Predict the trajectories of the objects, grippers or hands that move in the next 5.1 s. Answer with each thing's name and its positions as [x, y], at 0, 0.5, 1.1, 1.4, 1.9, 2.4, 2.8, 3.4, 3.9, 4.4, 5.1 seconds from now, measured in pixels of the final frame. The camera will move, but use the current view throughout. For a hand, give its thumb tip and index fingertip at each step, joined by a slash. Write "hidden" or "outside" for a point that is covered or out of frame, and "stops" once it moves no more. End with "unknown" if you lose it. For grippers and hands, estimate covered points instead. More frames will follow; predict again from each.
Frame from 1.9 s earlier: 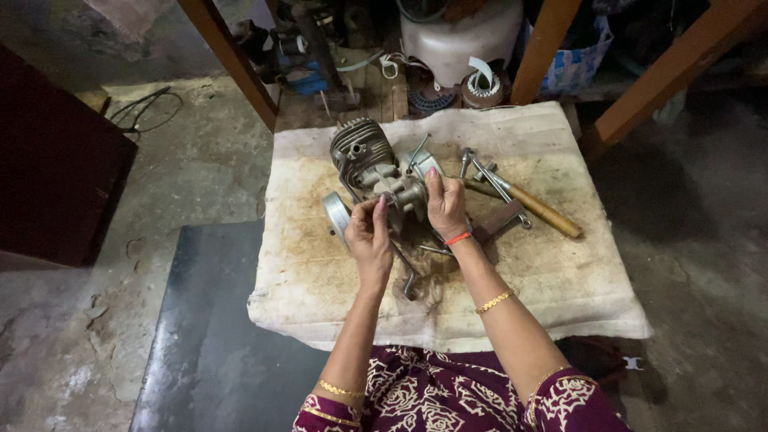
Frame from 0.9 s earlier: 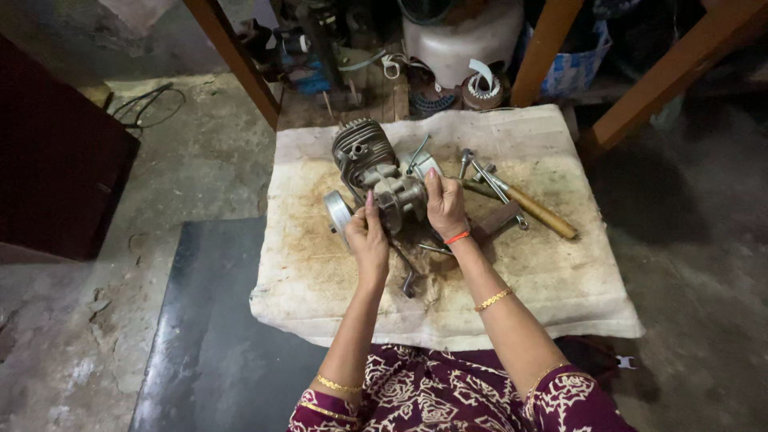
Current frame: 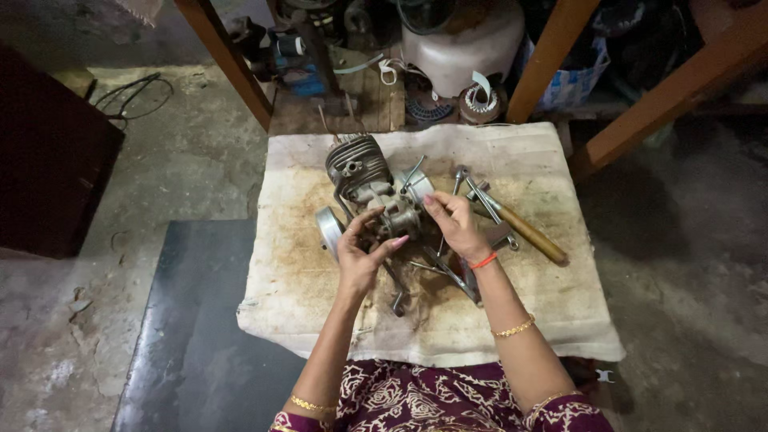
long metal bolt: hidden hidden [454, 201] [486, 215] [484, 215] [485, 213] [488, 217] [479, 225] [479, 223] [474, 227] [471, 228]
left hand: [398, 241]/[384, 210] [400, 239]/[385, 209] [399, 236]/[382, 205] [395, 235]/[379, 204] [383, 236]/[360, 232] [459, 242]/[463, 227] [471, 221]/[469, 203] [465, 228]/[455, 196] [472, 225]/[461, 207] [456, 223]/[455, 221] [458, 227]/[458, 223]
right hand: [427, 200]/[423, 209] [424, 212]/[417, 200] [467, 195]/[460, 187] [503, 193]/[494, 193] [499, 205]/[502, 200] [502, 209]/[505, 204] [508, 211]/[513, 205] [497, 218]/[500, 208] [501, 218]/[502, 207] [495, 218]/[491, 208] [487, 209]/[489, 209]

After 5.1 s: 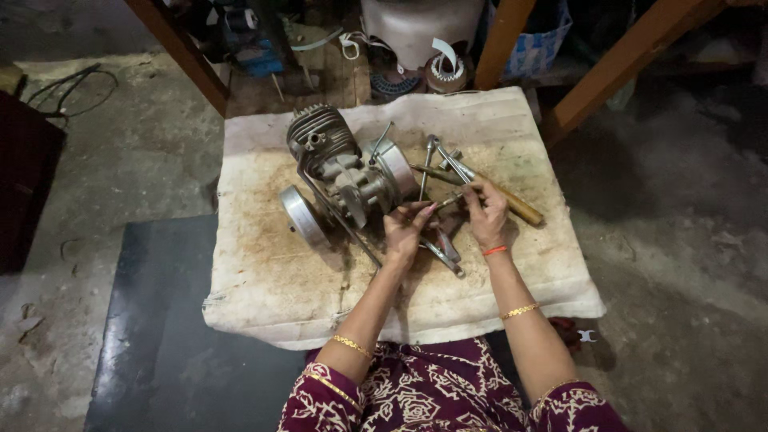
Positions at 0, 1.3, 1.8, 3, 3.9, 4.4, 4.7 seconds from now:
right hand: [461, 181]/[463, 181] [466, 190]/[464, 180] [458, 182]/[463, 185] [458, 203]/[460, 192] [457, 210]/[460, 194] [451, 195]/[457, 194] [457, 214]/[460, 192]

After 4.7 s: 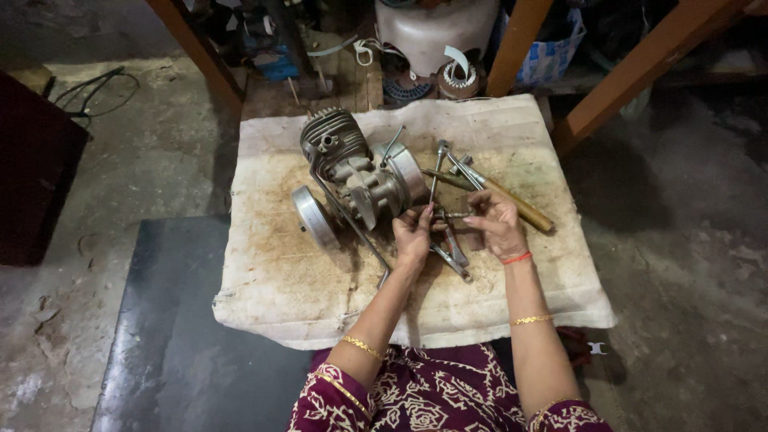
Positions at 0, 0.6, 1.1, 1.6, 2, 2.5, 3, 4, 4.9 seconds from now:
brown sandpaper strip: [472, 240] [472, 240] [472, 240] [472, 240] [472, 240] [476, 223] [414, 215] [370, 202] [374, 198]
left hand: [433, 199]/[438, 199] [433, 199]/[438, 199] [429, 205]/[426, 207] [330, 189]/[322, 179] [348, 146]/[336, 152] [361, 159]/[334, 138] stops
right hand: [466, 219]/[470, 198] [467, 193]/[473, 211] [474, 192]/[477, 205] [475, 191]/[479, 207] [471, 218]/[491, 217] [474, 220]/[492, 211] [432, 207]/[439, 187] [397, 203]/[380, 182] [392, 201]/[376, 183]

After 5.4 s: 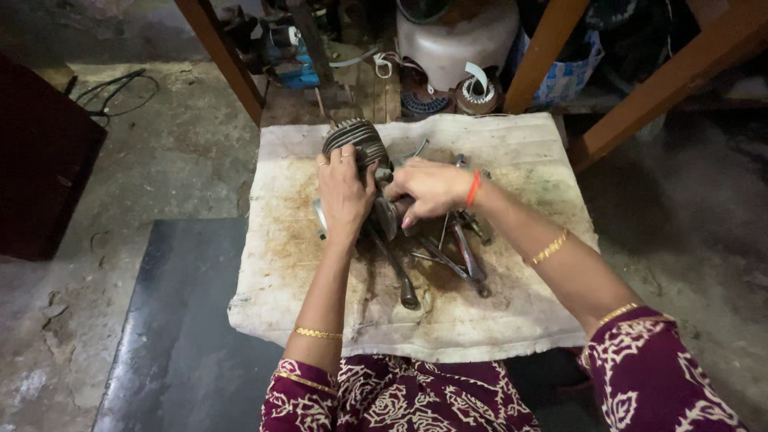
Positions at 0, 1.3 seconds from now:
right hand: [405, 227]/[398, 203] [406, 206]/[393, 193]

